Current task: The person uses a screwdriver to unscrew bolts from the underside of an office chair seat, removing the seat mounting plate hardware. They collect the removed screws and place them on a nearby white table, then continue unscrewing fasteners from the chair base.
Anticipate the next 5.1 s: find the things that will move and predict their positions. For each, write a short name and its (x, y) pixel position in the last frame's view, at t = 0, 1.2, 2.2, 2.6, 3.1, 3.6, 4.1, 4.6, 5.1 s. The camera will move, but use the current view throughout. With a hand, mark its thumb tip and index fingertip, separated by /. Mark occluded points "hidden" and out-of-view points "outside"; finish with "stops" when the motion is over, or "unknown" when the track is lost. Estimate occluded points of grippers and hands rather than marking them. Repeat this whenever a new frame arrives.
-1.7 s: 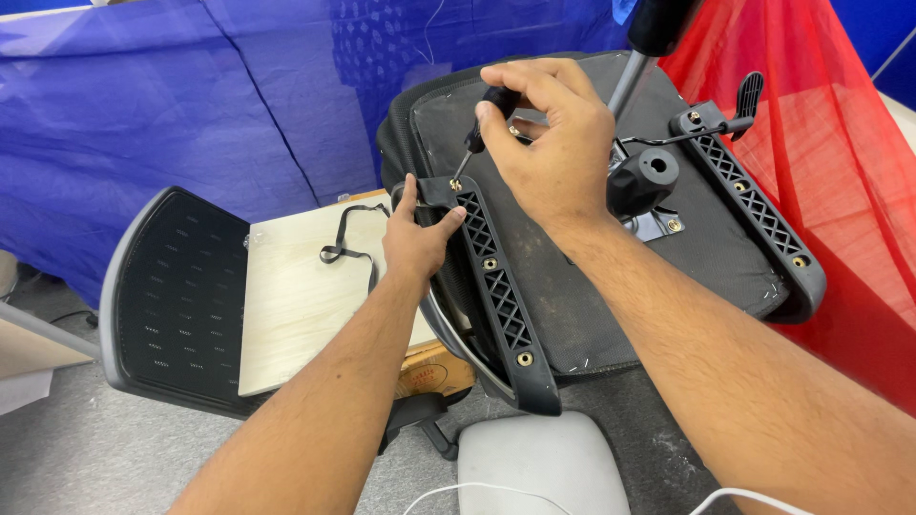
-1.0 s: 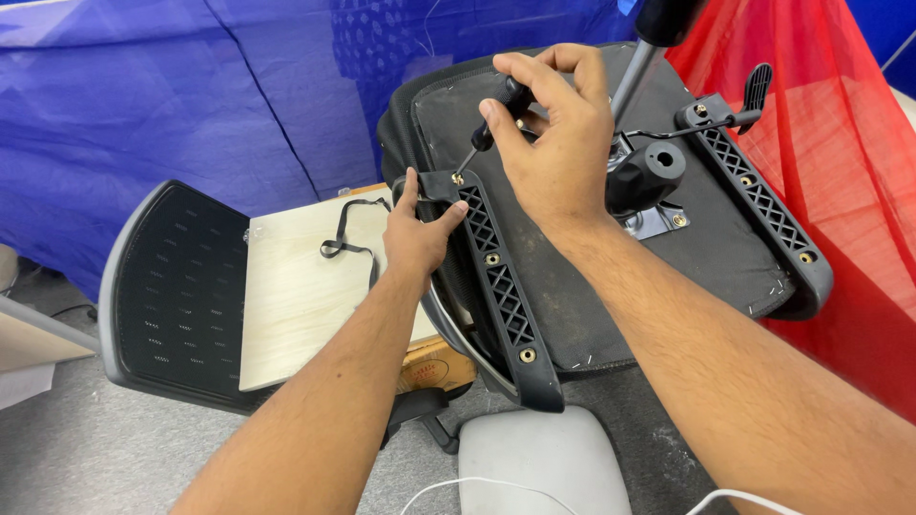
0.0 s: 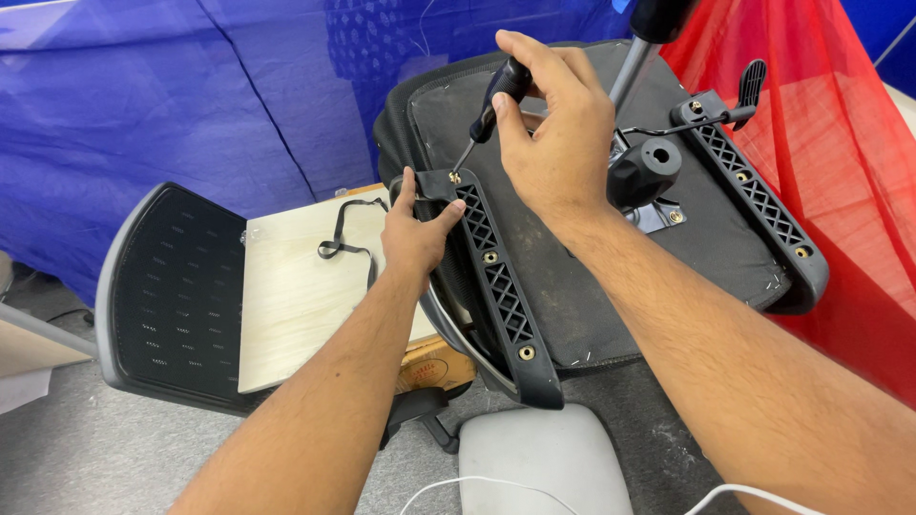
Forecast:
left hand: (464, 209)/(407, 171) (464, 210)/(408, 171) (462, 209)/(433, 168) (462, 208)/(438, 170) (461, 208)/(440, 173) stops
right hand: (499, 96)/(497, 36) (488, 101)/(494, 56) (495, 101)/(493, 51) (505, 106)/(517, 55) (522, 107)/(517, 48) (513, 106)/(524, 57) (519, 108)/(527, 46) (489, 98)/(482, 43) (474, 96)/(490, 32)

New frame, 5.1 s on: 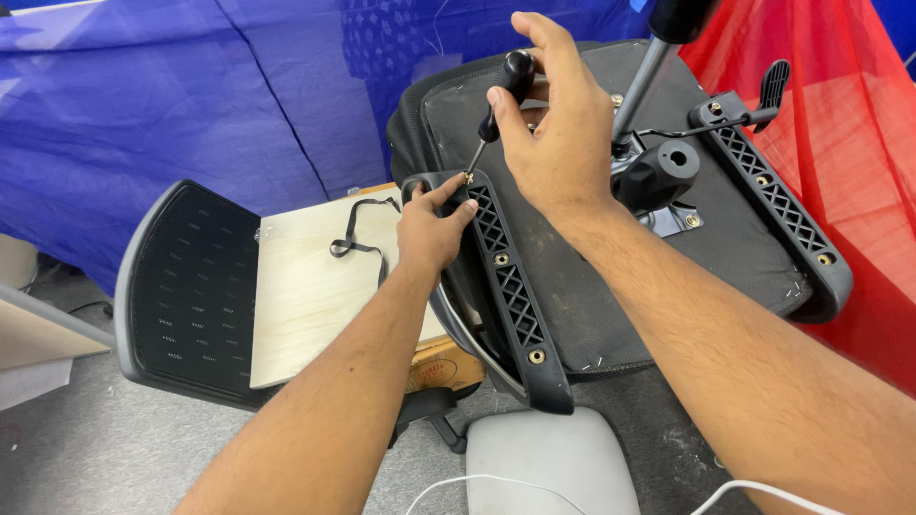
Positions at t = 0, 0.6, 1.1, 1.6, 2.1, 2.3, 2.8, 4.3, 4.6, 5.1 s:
black-handled screwdriver: (492, 123) (499, 117) (541, 135) (532, 276) (541, 282) (546, 297) (547, 311) (768, 415) outside outside
brass bolt: (469, 179) (468, 177) (472, 183) (467, 179) (471, 174) hidden hidden (757, 324) outside outside
left hand: (474, 205)/(463, 175) (472, 205)/(461, 177) (478, 216)/(462, 172) (473, 185)/(465, 177) (472, 171)/(465, 181) (471, 175)/(458, 191) (463, 160)/(452, 173) (730, 326)/(725, 275) (876, 376)/(868, 355) outside
right hand: (498, 96)/(516, 33) (512, 83)/(516, 17) (570, 104)/(588, 55) (547, 216)/(552, 187) (560, 222)/(561, 198) (557, 235)/(552, 216) (563, 242)/(550, 232) (761, 317)/(753, 319) outside outside

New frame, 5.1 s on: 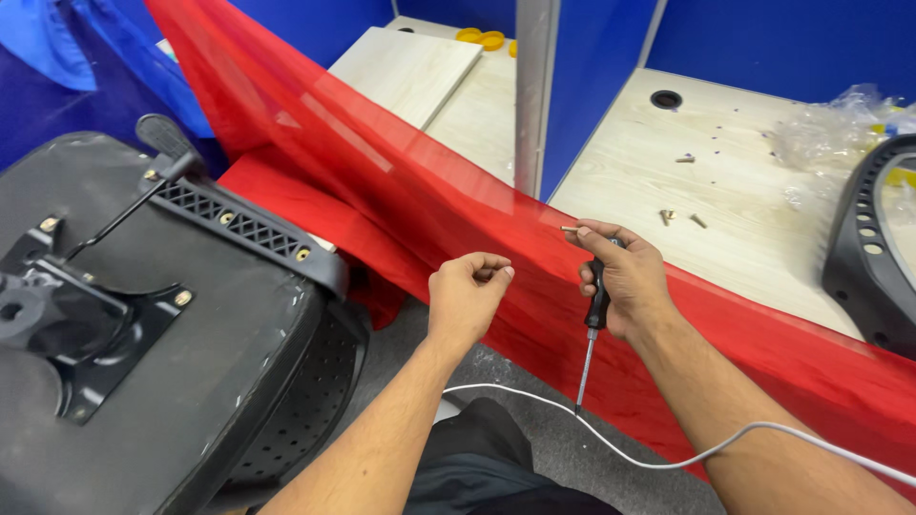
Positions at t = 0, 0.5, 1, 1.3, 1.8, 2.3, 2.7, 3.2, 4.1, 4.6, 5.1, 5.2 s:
black-handled screwdriver: (595, 318) (706, 266) (753, 256) (753, 254) (743, 253) (742, 253) (728, 249) (653, 272) (544, 334) (399, 369) (263, 362) (240, 357)
brass bolt: (570, 229) (710, 191) (726, 200) (708, 197) (697, 197) (674, 200) (674, 200) (674, 200) (674, 200) hidden hidden hidden
brass bolt: hidden (636, 200) (646, 210) (649, 211) (653, 211) (633, 206) (633, 206) (633, 206) (633, 206) (633, 206) hidden hidden
left hand: (507, 270)/(506, 264) (611, 202)/(606, 204) (649, 206)/(646, 195) (655, 208)/(648, 199) (671, 192)/(667, 186) (672, 184)/(664, 175) (643, 183)/(641, 180) (666, 290)/(644, 300) (493, 397)/(495, 388) (338, 434)/(343, 424) (187, 426)/(198, 419) (153, 427)/(161, 424)
right hand: (581, 230)/(580, 229) (706, 198)/(716, 198) (725, 209)/(730, 207) (710, 203)/(717, 200) (695, 199)/(715, 194) (709, 202)/(726, 192) (718, 205)/(732, 194) (661, 206)/(670, 209) (564, 272)/(569, 279) (414, 326)/(421, 320) (276, 322)/(293, 303) (255, 320)/(274, 301)

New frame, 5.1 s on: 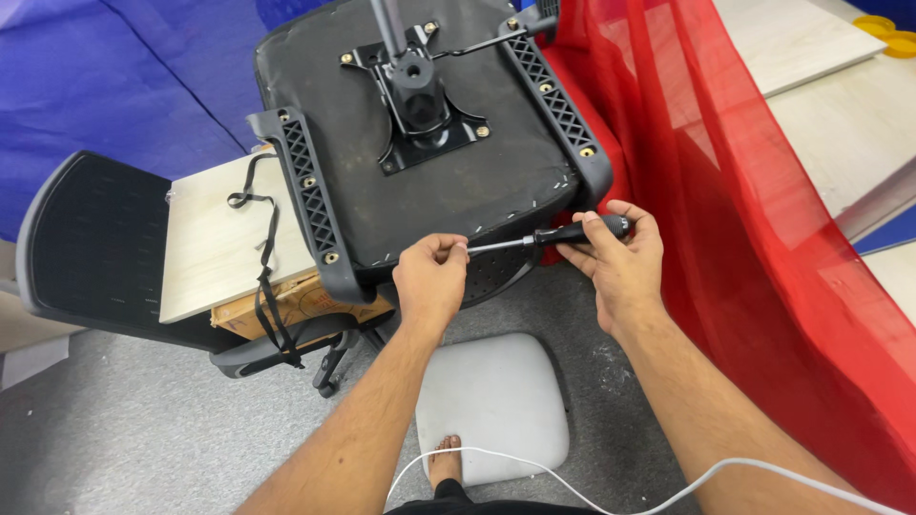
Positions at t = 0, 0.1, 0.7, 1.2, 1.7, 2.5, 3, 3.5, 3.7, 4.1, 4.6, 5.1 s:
black-handled screwdriver: (545, 237) (529, 217) (505, 185) (512, 188) (550, 323) (535, 308) (573, 307) (611, 258) (633, 246) (638, 268) (674, 166) (780, 61)
black lattice armrest: (312, 196) (312, 196) (359, 205) (381, 192) (383, 189) (388, 186) (385, 185) (374, 193) (367, 199) (374, 196) (363, 208) (363, 208)
left hand: (460, 245)/(464, 244) (438, 225)/(438, 226) (391, 202)/(303, 189) (408, 192)/(351, 181) (411, 193)/(383, 196) (412, 191)/(388, 195) (407, 185)/(358, 170) (396, 191)/(337, 174) (391, 192)/(327, 176) (416, 208)/(351, 202) (480, 178)/(462, 158) (605, 133)/(601, 120)
right hand: (592, 213)/(609, 204) (574, 197)/(592, 188) (541, 138)/(555, 136) (549, 143)/(555, 145) (556, 215)/(566, 253) (534, 203)/(531, 242) (537, 218)/(547, 248) (574, 167)/(583, 183) (598, 150)/(606, 166) (587, 183)/(604, 206) (712, 116)/(719, 91) (833, 4)/outside

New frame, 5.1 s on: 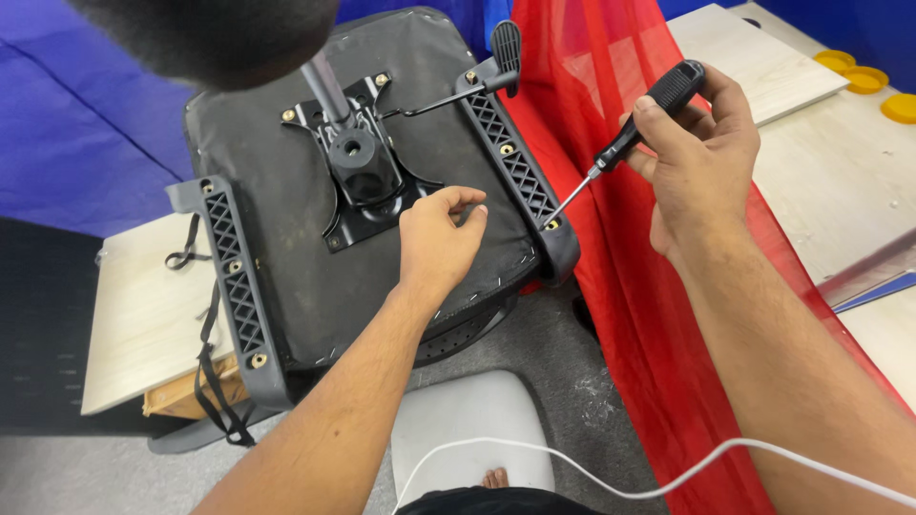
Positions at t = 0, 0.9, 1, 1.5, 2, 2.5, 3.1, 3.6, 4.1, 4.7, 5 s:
black-handled screwdriver: (615, 152) outside outside outside outside outside outside outside outside stops
brass bolt: (471, 77) (471, 77) (471, 77) (474, 80) (478, 82) (483, 75) (488, 74) stops
left hand: (479, 210)/(478, 196) (465, 87)/(456, 73) (468, 85)/(460, 68) (472, 93)/(468, 80) (477, 91)/(473, 78) stops
right hand: (645, 107)/(681, 71) outside outside outside outside outside outside outside outside outside outside

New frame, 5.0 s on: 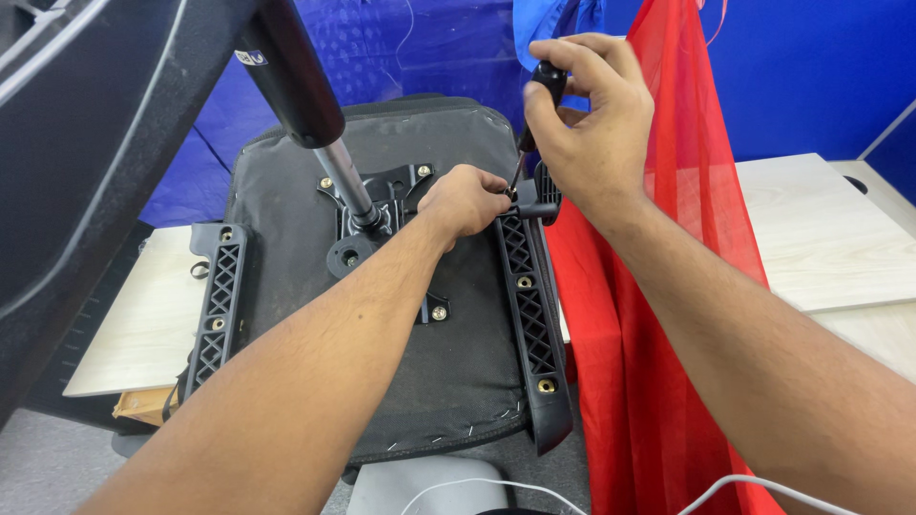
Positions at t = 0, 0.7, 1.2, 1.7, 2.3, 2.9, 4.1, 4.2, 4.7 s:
right hand: (532, 81)/(529, 44) (525, 86)/(533, 49) (531, 89)/(537, 54) (560, 105)/(556, 44) (541, 101)/(548, 65) (551, 90)/(587, 62) (539, 89)/(551, 47) (559, 100)/(559, 53) (558, 104)/(554, 54)

